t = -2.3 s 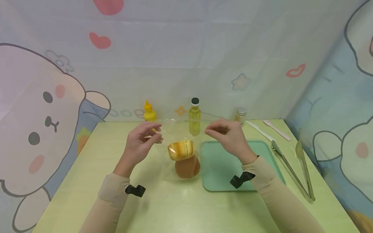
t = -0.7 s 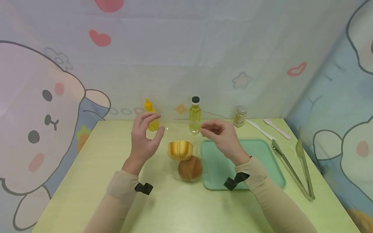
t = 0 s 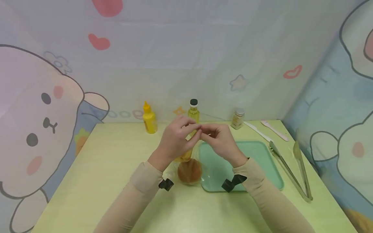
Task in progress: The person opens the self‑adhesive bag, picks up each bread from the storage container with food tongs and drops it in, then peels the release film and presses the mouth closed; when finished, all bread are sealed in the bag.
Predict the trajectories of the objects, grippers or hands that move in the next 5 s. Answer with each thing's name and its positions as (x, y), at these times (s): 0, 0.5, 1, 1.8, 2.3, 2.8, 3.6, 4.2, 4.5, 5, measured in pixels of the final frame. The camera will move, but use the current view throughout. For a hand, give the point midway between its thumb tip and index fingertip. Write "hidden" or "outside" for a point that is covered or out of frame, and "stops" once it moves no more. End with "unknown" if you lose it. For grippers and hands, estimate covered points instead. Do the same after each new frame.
thin translucent release film strip: hidden hidden hidden hidden hidden hidden (186, 129) (182, 127) (177, 129) (167, 125)
left hand: (199, 128) (195, 127) (189, 126) (194, 129) (189, 130) (181, 127) (180, 128) (172, 126) (167, 128) (152, 127)
right hand: (195, 130) (193, 132) (191, 134) (193, 132) (191, 136) (189, 135) (193, 133) (195, 131) (197, 130) (199, 129)

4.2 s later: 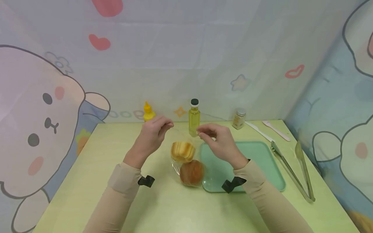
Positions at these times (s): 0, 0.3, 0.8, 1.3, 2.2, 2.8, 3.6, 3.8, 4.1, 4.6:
thin translucent release film strip: (182, 127) (178, 129) (168, 126) (152, 127) (131, 131) (134, 130) (140, 148) (126, 158) stops
left hand: (173, 126) (167, 128) (153, 127) (136, 124) (110, 128) (114, 135) (137, 138) (159, 131) (173, 127) (162, 131)
right hand: (196, 131) (198, 130) (200, 129) (203, 128) (204, 128) (203, 129) (201, 130) (201, 130) (202, 131) (206, 128)

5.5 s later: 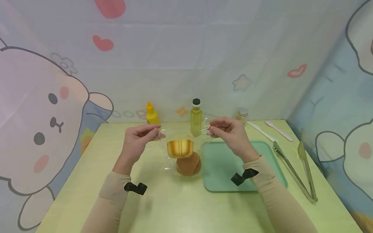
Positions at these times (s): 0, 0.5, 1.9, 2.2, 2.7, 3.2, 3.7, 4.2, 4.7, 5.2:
clear self-adhesive bag containing two breads: (184, 152) (184, 153) (184, 152) (184, 153) (185, 150) (185, 165) (181, 162) (178, 159) (180, 162) (179, 163)
left hand: (161, 129) (160, 126) (161, 135) (162, 134) (169, 134) (176, 138) (170, 138) (161, 134) (162, 131) (164, 136)
right hand: (207, 126) (210, 127) (211, 133) (211, 132) (206, 131) (181, 146) (191, 147) (199, 140) (198, 131) (192, 137)

